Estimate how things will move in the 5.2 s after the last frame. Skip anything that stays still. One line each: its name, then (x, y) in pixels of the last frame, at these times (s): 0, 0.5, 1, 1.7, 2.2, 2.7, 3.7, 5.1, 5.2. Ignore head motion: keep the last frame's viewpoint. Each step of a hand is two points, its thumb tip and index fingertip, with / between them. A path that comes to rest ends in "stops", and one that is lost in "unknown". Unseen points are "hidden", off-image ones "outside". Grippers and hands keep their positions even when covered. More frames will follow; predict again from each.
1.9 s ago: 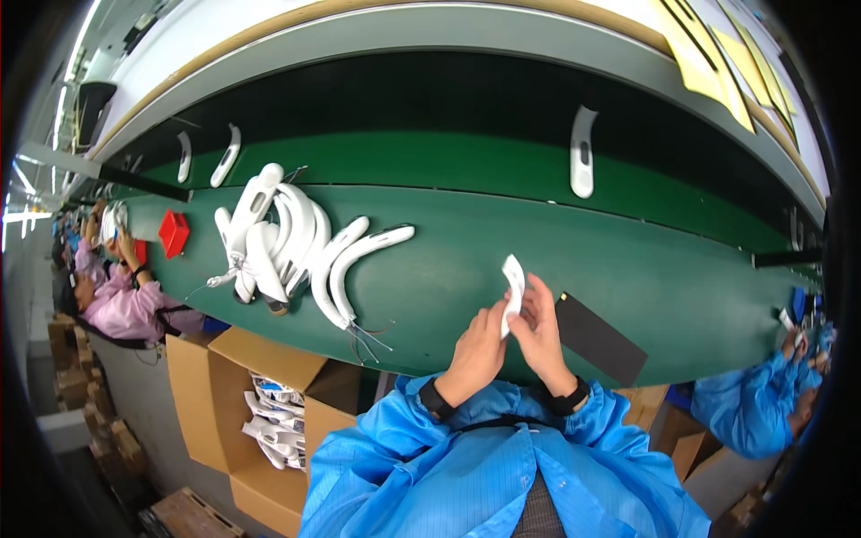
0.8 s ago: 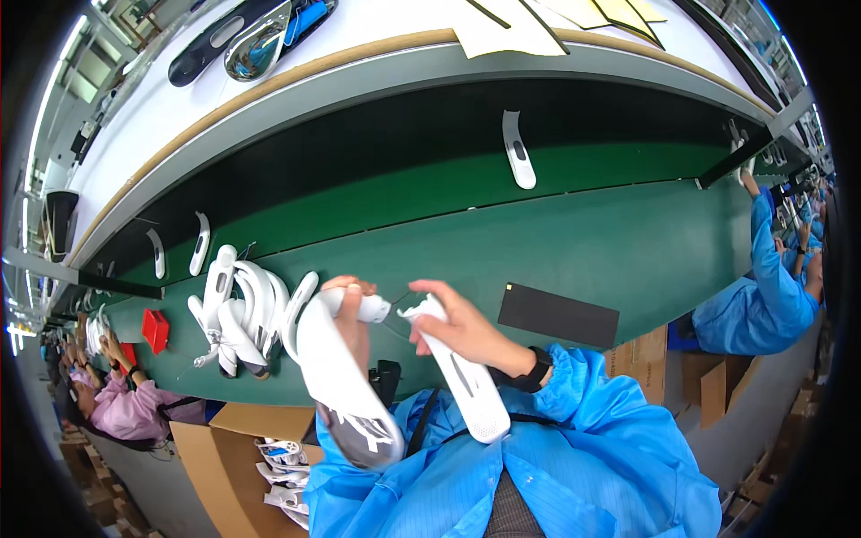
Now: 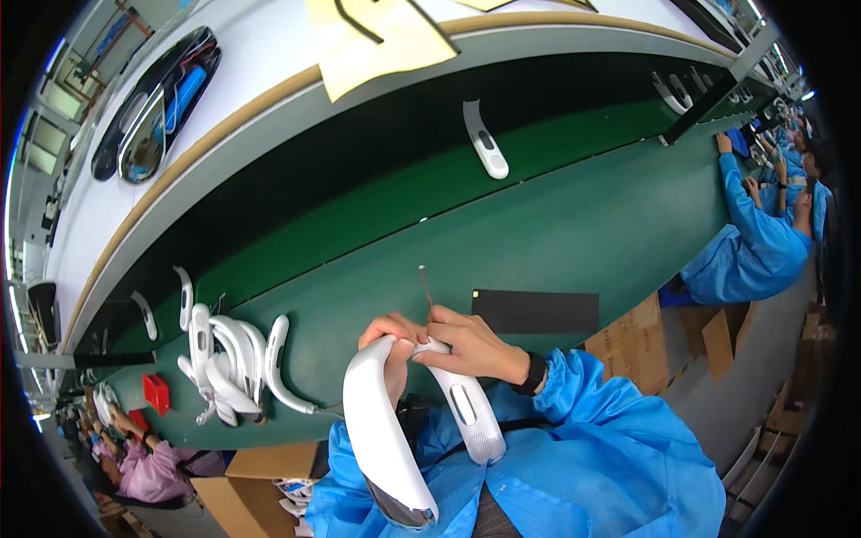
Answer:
white neck-fan shell with circuit board: (464, 403) (452, 251) (443, 163) stops
curved white neckband with wires: (373, 417) (417, 240) (451, 114) stops
white neck-fan shell with circuit board: (486, 141) (486, 141) (517, 145) (415, 366) (406, 366) (386, 362) (367, 368) (375, 404) (379, 404)
curved white neckband with wires: (273, 366) (273, 366) (273, 366) (273, 366) (273, 366) (273, 366) (273, 366) (279, 366) (289, 349)
left hand: (411, 345)/(406, 341) (384, 377)/(372, 367) (435, 369)/(432, 362) (407, 351)/(408, 342) (416, 362)/(410, 345) (420, 373)/(389, 345) (415, 375)/(380, 347) (305, 390)/(294, 396) (314, 376)/(311, 377)
right hand: (422, 357)/(423, 336) (443, 164)/(453, 169) (512, 173)/(524, 162) (482, 307)/(482, 299) (464, 316)/(465, 307) (411, 380)/(410, 373) (398, 388)/(399, 377) (397, 367)/(385, 337) (389, 363)/(378, 333)

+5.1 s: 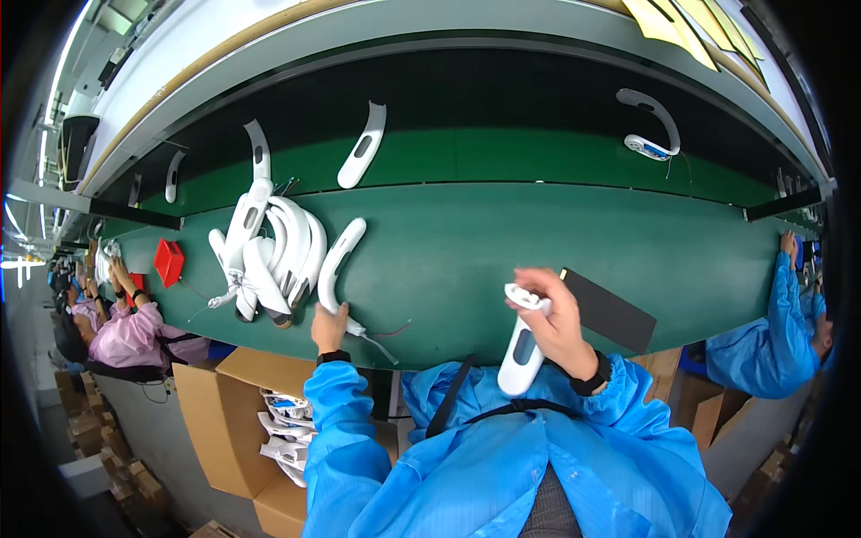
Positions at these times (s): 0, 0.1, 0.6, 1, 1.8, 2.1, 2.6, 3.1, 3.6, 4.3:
white neck-fan shell with circuit board: (525, 343) (528, 343) (535, 366) (558, 358) (521, 177) (541, 162) (576, 136) stops
curved white neckband with wires: (331, 269) (357, 254) (390, 363) (468, 365) hidden hidden (601, 99) stops
white neck-fan shell with circuit board: (363, 147) (363, 147) (363, 147) (363, 147) (416, 161) (422, 194) (437, 271) (471, 280) (475, 284) (464, 272)
left hand: (346, 304)/(329, 307) (368, 292)/(362, 292) (454, 259)/(450, 253) (494, 276)/(491, 272) (420, 178)/(403, 149) (424, 172)/(415, 160) (446, 272)/(445, 262) (492, 307)/(481, 279) (496, 320)/(480, 280) (489, 312)/(473, 275)
right hand: (513, 311)/(515, 275) (503, 304)/(504, 268) (473, 304)/(474, 257) (486, 303)/(481, 269) (555, 163)/(563, 173) (567, 174)/(571, 172) (550, 293)/(556, 283) (524, 305)/(528, 297) (492, 321)/(495, 315) (479, 311)/(483, 298)

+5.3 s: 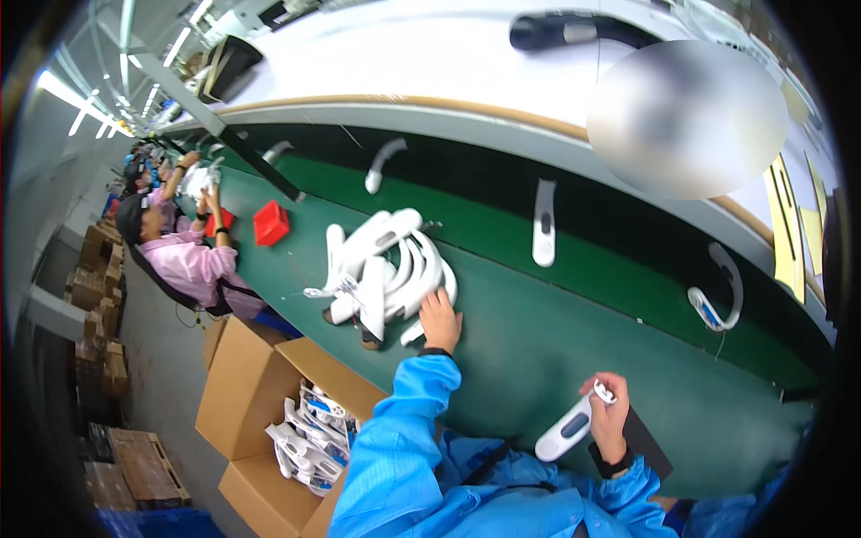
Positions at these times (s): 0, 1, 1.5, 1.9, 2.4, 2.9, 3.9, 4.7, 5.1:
white neck-fan shell with circuit board: (574, 424) (660, 467) (669, 454) (678, 455) (682, 399) (694, 383) (718, 344) stops
curved white neckband with wires: (444, 282) (591, 418) (652, 422) (680, 430) (641, 333) (674, 318) (727, 287) stops
white neck-fan shell with circuit board: (545, 223) (545, 223) (545, 223) (545, 223) (545, 223) (558, 275) (575, 390) (477, 374) (556, 386)
black foam pad sheet: (643, 441) (643, 441) (643, 441) (643, 441) (643, 441) (643, 441) (643, 441) (562, 403) (638, 416)
left hand: (459, 315)/(443, 294) (540, 388)/(535, 349) (571, 391)/(565, 354) (577, 412)/(568, 366) (567, 306)/(573, 314) (584, 310)/(582, 288) (556, 403)/(555, 383) (476, 368)/(474, 362) (546, 395)/(544, 375)
right hand: (595, 399)/(598, 376) (575, 405)/(604, 366) (591, 394)/(621, 359) (594, 398)/(608, 374) (625, 368)/(632, 369) (671, 321)/(673, 319) (599, 415)/(605, 414) (553, 425)/(568, 391) (627, 416)/(633, 415)

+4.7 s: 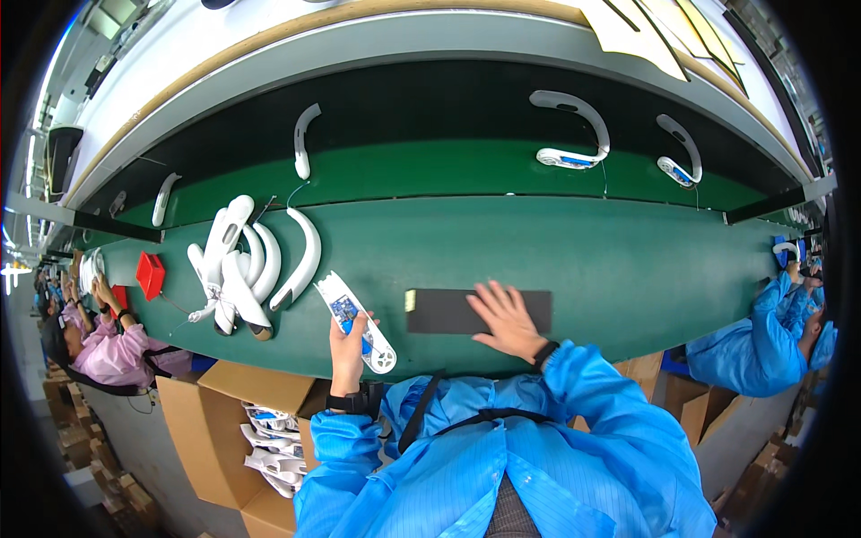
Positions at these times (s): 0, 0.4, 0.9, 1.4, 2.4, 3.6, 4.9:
white neck-fan shell with circuit board: (352, 320) (414, 299) (425, 292) (428, 291) (474, 283) (464, 331) hidden
curved white neckband with wires: (308, 256) (308, 256) (308, 256) (308, 256) (310, 246) (371, 310) hidden
white neck-fan shell with circuit board: (301, 141) (301, 141) (301, 141) (301, 141) (301, 141) (301, 141) (400, 194)
black foam pad sheet: (478, 311) (557, 293) stops
left hand: (362, 313)/(358, 308) (432, 312)/(420, 291) (449, 320)/(428, 282) (452, 320)/(434, 284) (325, 265)/(295, 240) (380, 295)/(393, 278) (376, 206)/(392, 210)
right hand: (479, 337)/(475, 296) (548, 298)/(554, 295) (434, 330)/(435, 327) (436, 334)/(441, 326) (479, 273)/(481, 246) (428, 300)/(430, 271) (506, 267)/(512, 261)

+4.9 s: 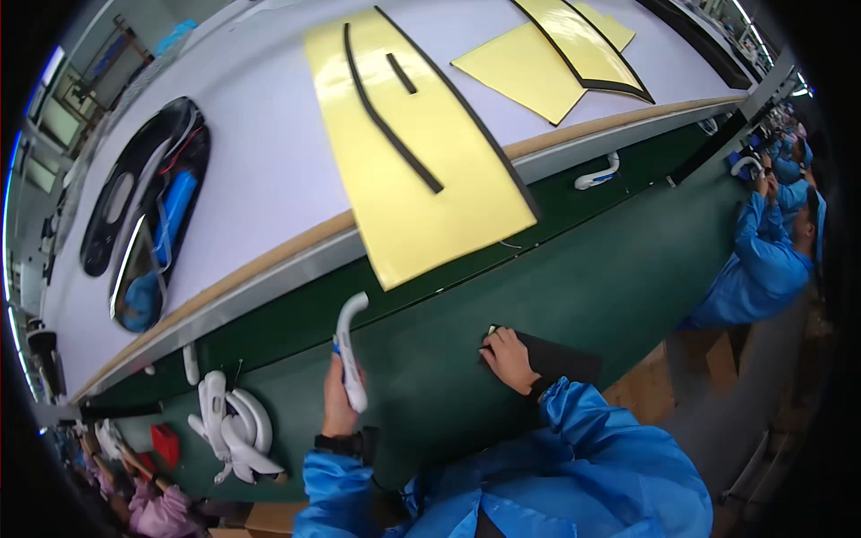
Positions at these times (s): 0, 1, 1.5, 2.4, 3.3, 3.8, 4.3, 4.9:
white neck-fan shell with circuit board: (347, 352) (342, 498) (334, 491) (386, 445) (411, 498) (430, 492) (413, 472) (383, 352)
curved white neckband with wires: hidden hidden hidden (212, 460) outside outside (324, 501) (344, 369)
white neck-fan shell with circuit board: (191, 363) (191, 363) (191, 363) (191, 363) (191, 363) (191, 363) (191, 363) (246, 366)
left hand: (333, 352)/(351, 347) (403, 466)/(378, 449) (398, 463)/(374, 444) (250, 430)/(226, 426) (336, 451)/(327, 423) (370, 462)/(366, 430) (381, 446)/(387, 418) (278, 329)/(268, 322)
right hand: (485, 352)/(489, 344) (390, 477)/(388, 473) (383, 474)/(381, 469) (426, 377)/(406, 365) (377, 443)/(366, 404) (400, 436)/(393, 417) (414, 421)/(410, 408) (427, 266)/(433, 255)

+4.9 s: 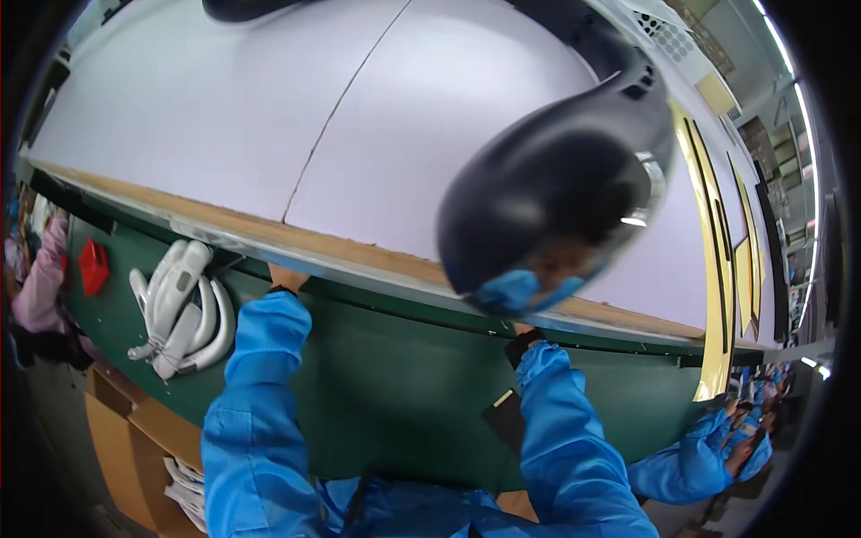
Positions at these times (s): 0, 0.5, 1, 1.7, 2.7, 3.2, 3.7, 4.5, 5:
white neck-fan shell with circuit board: (480, 371) (499, 276) (499, 276) (499, 276) hidden hidden hidden hidden hidden
curved white neckband with wires: (496, 385) (567, 282) (567, 282) (567, 282) hidden hidden hidden hidden hidden
white neck-fan shell with circuit board: (293, 280) (351, 314) (374, 447) (393, 457) (395, 424) (422, 423) (410, 445) (428, 511) (416, 493)
white neck-fan shell with circuit board: (157, 179) (157, 179) (157, 179) (157, 179) (157, 179) (278, 228) (370, 289) (438, 381) (438, 381)
curved white neckband with wires: hidden (226, 333) (226, 333) (226, 333) (226, 333) (226, 333) (226, 333) (246, 328) (341, 484)
left hand: (315, 246)/(307, 231) (324, 322)/(356, 320) (388, 462)/(387, 433) (400, 483)/(391, 463) (398, 444)/(392, 413) (297, 229)/(277, 218) (355, 337)/(350, 303) (272, 346)/(235, 310) (351, 429)/(357, 392)
right hand: (498, 299)/(507, 294) (496, 406)/(501, 401) (492, 410)/(499, 409) (403, 503)/(406, 498) (399, 433)/(421, 387) (448, 398)/(452, 373) (451, 402)/(454, 377) (462, 432)/(464, 406) (384, 419)/(381, 379)

